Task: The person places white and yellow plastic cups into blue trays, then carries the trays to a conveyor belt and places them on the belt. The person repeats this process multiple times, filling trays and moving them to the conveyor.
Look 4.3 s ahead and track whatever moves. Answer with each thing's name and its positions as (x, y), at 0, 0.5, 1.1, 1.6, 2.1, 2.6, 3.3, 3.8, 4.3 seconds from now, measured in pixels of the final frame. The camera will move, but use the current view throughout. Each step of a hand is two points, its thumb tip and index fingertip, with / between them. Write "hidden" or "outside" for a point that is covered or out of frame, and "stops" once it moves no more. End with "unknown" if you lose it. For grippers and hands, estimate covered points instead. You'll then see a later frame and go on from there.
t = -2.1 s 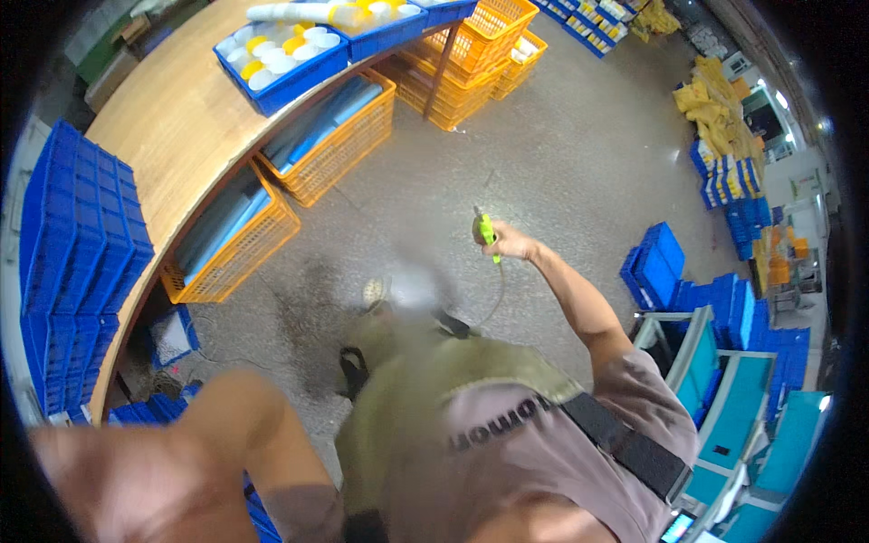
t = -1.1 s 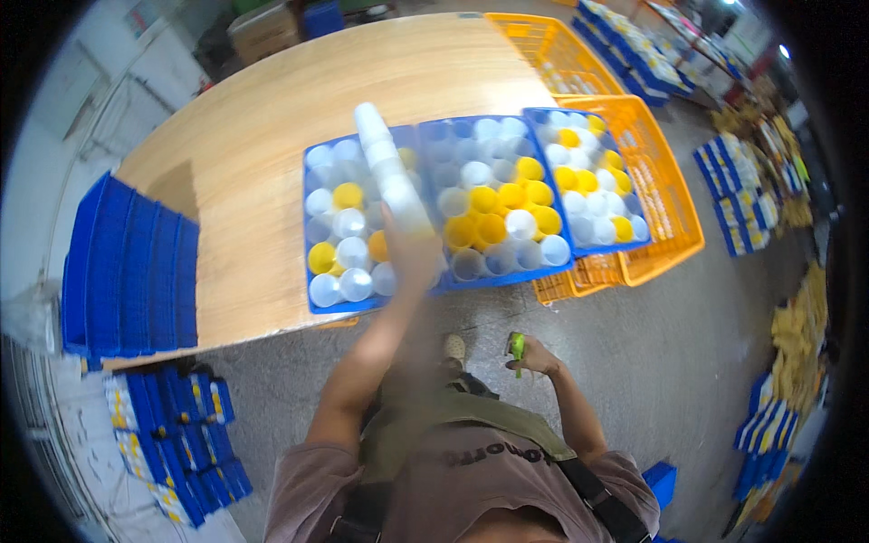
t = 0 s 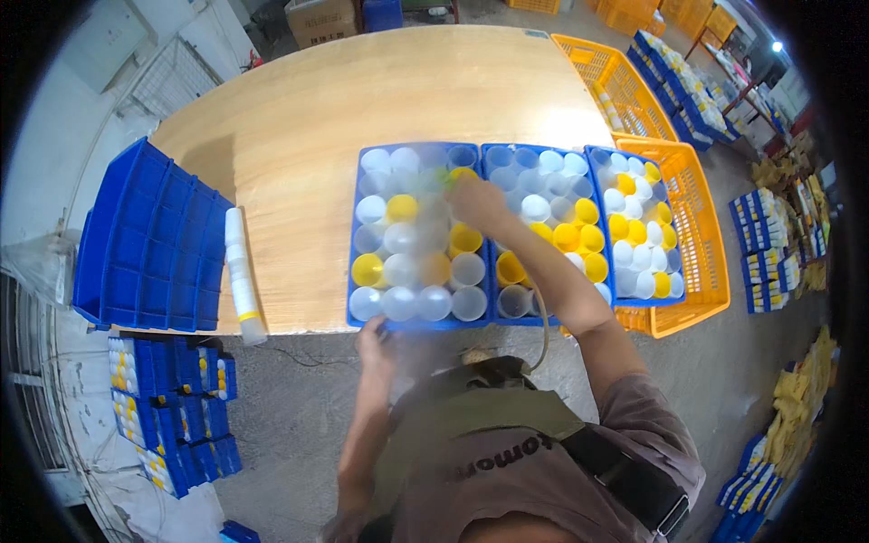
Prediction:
green air blow gun: (445, 181) (535, 129) (304, 158) (358, 466) (377, 516) (295, 500) (295, 535) outside outside
blue tray of cups: (418, 235) (404, 334) (370, 473) (398, 521) (396, 532) (373, 531) outside outside outside
left hand: (380, 317)/(378, 313) (379, 414)/(371, 406) (412, 522)/(402, 515) (440, 537)/(448, 535) (442, 542)/(448, 541) outside outside outside outside
right hand: (450, 200)/(459, 202) (524, 134)/(530, 149) (304, 176)/(320, 162) (374, 470)/(381, 461) (387, 520)/(374, 502) (302, 503)/(298, 484) (300, 537)/(294, 519) outside outside

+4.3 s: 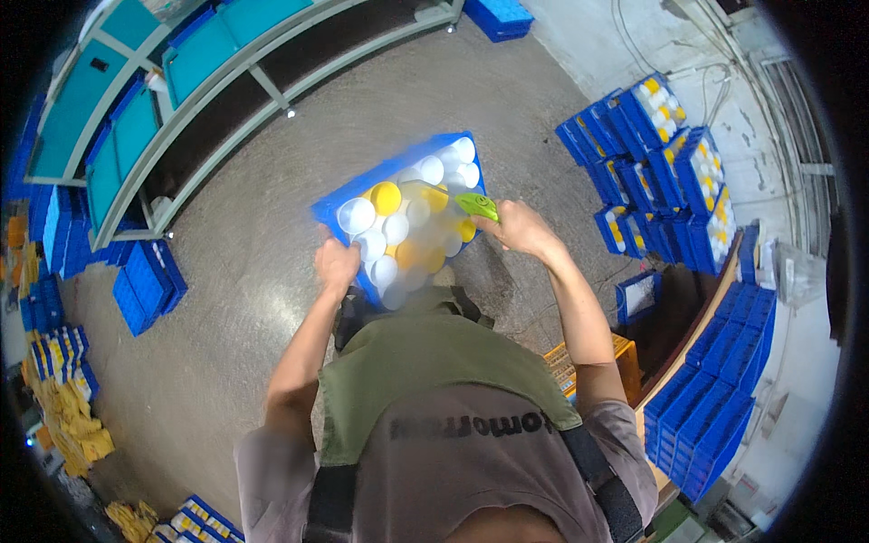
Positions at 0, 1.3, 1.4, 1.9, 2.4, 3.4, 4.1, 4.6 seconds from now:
green air blow gun: (477, 206) (484, 267) (496, 254) (513, 200) (461, 151) (361, 101) (319, 50) outside
blue tray of cups: (403, 217) (399, 230) (398, 230) (380, 234) (329, 190) (277, 142) (256, 102) (244, 87)
left hand: (354, 245)/(324, 235) (355, 272)/(313, 268) (352, 278)/(332, 280) (331, 300)/(328, 300) (282, 263)/(277, 256) (248, 212)/(246, 211) (233, 151)/(228, 163) (196, 131)/(196, 139)
right hand: (474, 219)/(493, 227) (488, 284)/(496, 271) (499, 271)/(513, 261) (511, 216)/(532, 214) (457, 162)/(489, 174) (362, 108)/(388, 105) (320, 50)/(337, 47) outside

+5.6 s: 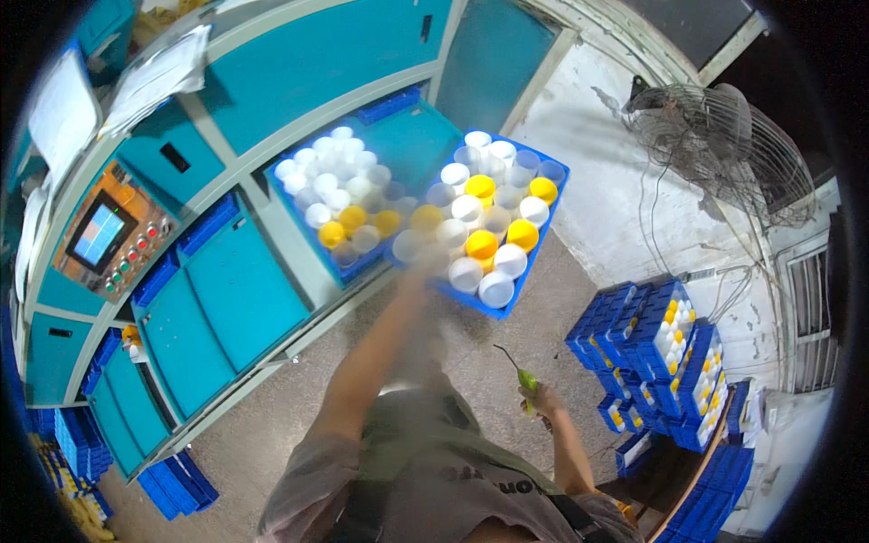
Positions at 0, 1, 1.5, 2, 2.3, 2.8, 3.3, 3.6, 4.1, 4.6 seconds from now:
green air blow gun: (527, 383) (511, 434) (521, 504) outside outside outside outside outside outside outside
blue tray of cups: (482, 221) (427, 148) stops
left hand: (435, 278)/(430, 260) (446, 269)/(444, 279) (484, 325)/(484, 314) (537, 437)/(531, 433) (553, 484)/(548, 478) outside outside outside outside outside
right hand: (520, 391)/(525, 399) (499, 441)/(522, 443) (516, 494)/(522, 513) outside outside outside outside outside outside outside

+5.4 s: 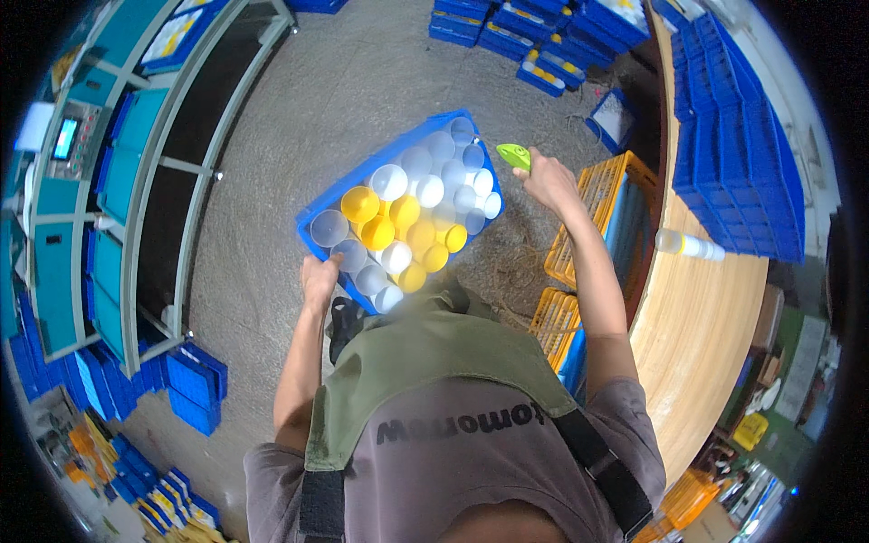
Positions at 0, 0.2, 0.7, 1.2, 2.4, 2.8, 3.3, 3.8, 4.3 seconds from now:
green air blow gun: (515, 156) (510, 162) (439, 166) (357, 179) (381, 228) (379, 146) (361, 116) (298, 114) (230, 110)
blue tray of cups: (402, 213) (397, 218) (363, 213) (320, 206) (301, 225) (278, 208) (249, 192) (217, 179) (184, 159)
left hand: (338, 255)/(332, 263) (339, 263)/(334, 269) (325, 257)/(321, 266) (298, 241)/(290, 244) (286, 262)/(290, 273) (266, 265)/(271, 269) (242, 262)/(246, 260) (223, 257)/(226, 254) (192, 221)/(197, 226)
right hand: (519, 171)/(534, 154) (512, 177)/(524, 160) (448, 182)/(457, 156) (373, 192)/(378, 172) (393, 241)/(402, 222) (386, 157)/(398, 140) (366, 125)/(381, 109) (302, 119)/(315, 104) (236, 108)/(240, 98)

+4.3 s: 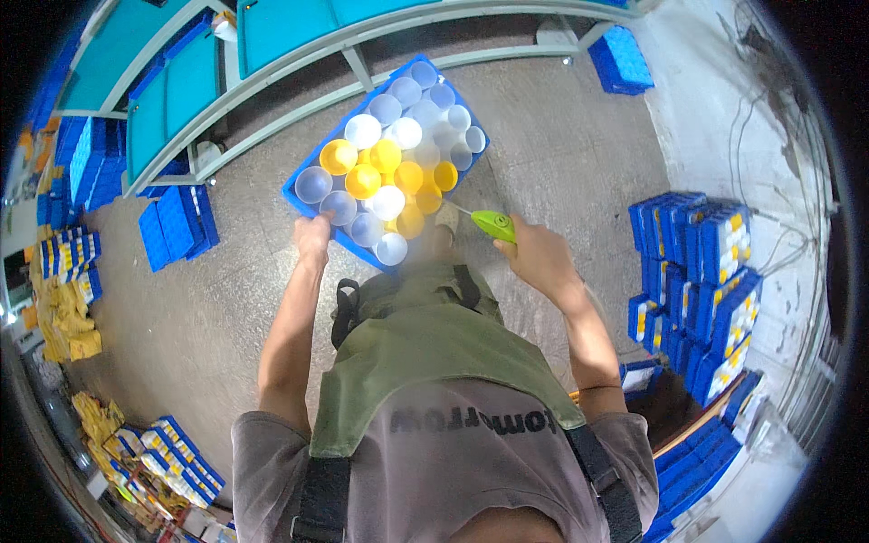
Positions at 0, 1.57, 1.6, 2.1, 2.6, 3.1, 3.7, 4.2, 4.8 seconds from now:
green air blow gun: (493, 224) (505, 113) (504, 121) (466, 184) (446, 316) (366, 426) (328, 475) (314, 483) (340, 515)
blue tray of cups: (388, 163) (283, 51) (283, 50) (276, 11) stops
blue tray of cups: hidden hidden hidden hidden outside outside outside outside (401, 519)
left hand: (329, 211)/(328, 215) (274, 124)/(277, 121) (277, 121)/(280, 119) (313, 63)/(323, 69) (374, 163)/(371, 166) (464, 255)/(458, 250) (426, 463)/(425, 457) (362, 539)/(362, 529) (447, 497)/(453, 489)
right hand: (501, 245)/(513, 223) (505, 119)/(522, 112) (504, 130)/(521, 123) (457, 202)/(488, 188) (427, 308)/(445, 313) (371, 415)/(371, 420) (335, 470)/(335, 473) (320, 480)/(317, 481) (338, 513)/(344, 512)

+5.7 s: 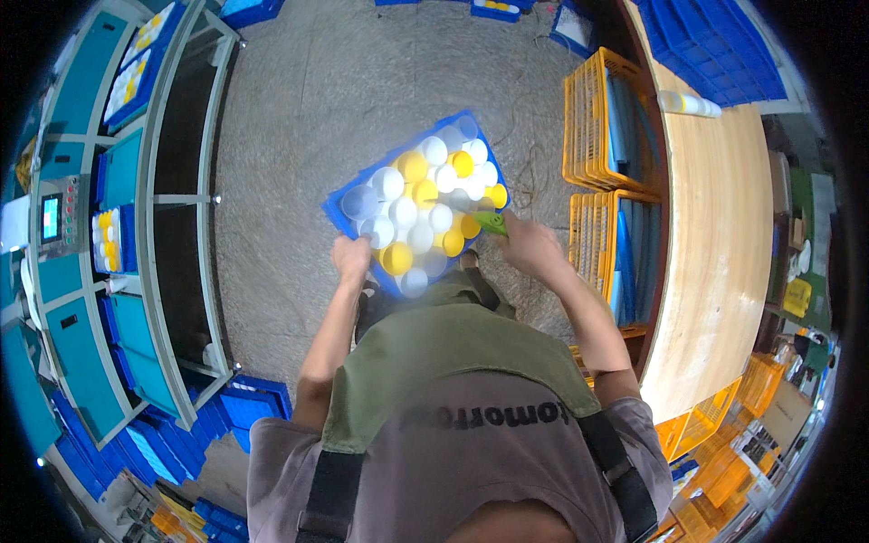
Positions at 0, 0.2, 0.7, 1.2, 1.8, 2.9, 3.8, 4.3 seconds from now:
green air blow gun: (490, 223) (505, 183) (533, 124) (504, 117) (473, 151) (369, 251) (261, 178) (238, 176)
blue tray of cups: (418, 206) (413, 193) (419, 190) (422, 199) (415, 210) (339, 267) (243, 291) (218, 289)
left hand: (361, 235)/(354, 240) (355, 235)/(352, 241) (359, 247)/(356, 253) (369, 253)/(366, 262) (373, 256)/(355, 262) (329, 293)/(325, 303) (280, 340)/(286, 342) (261, 343)/(265, 342)
right hand: (495, 237)/(507, 221) (513, 197)/(523, 186) (539, 135)/(548, 128) (514, 129)/(519, 113) (485, 163)/(490, 146) (385, 255)/(381, 231) (265, 181)/(270, 161) (241, 179)/(248, 160)

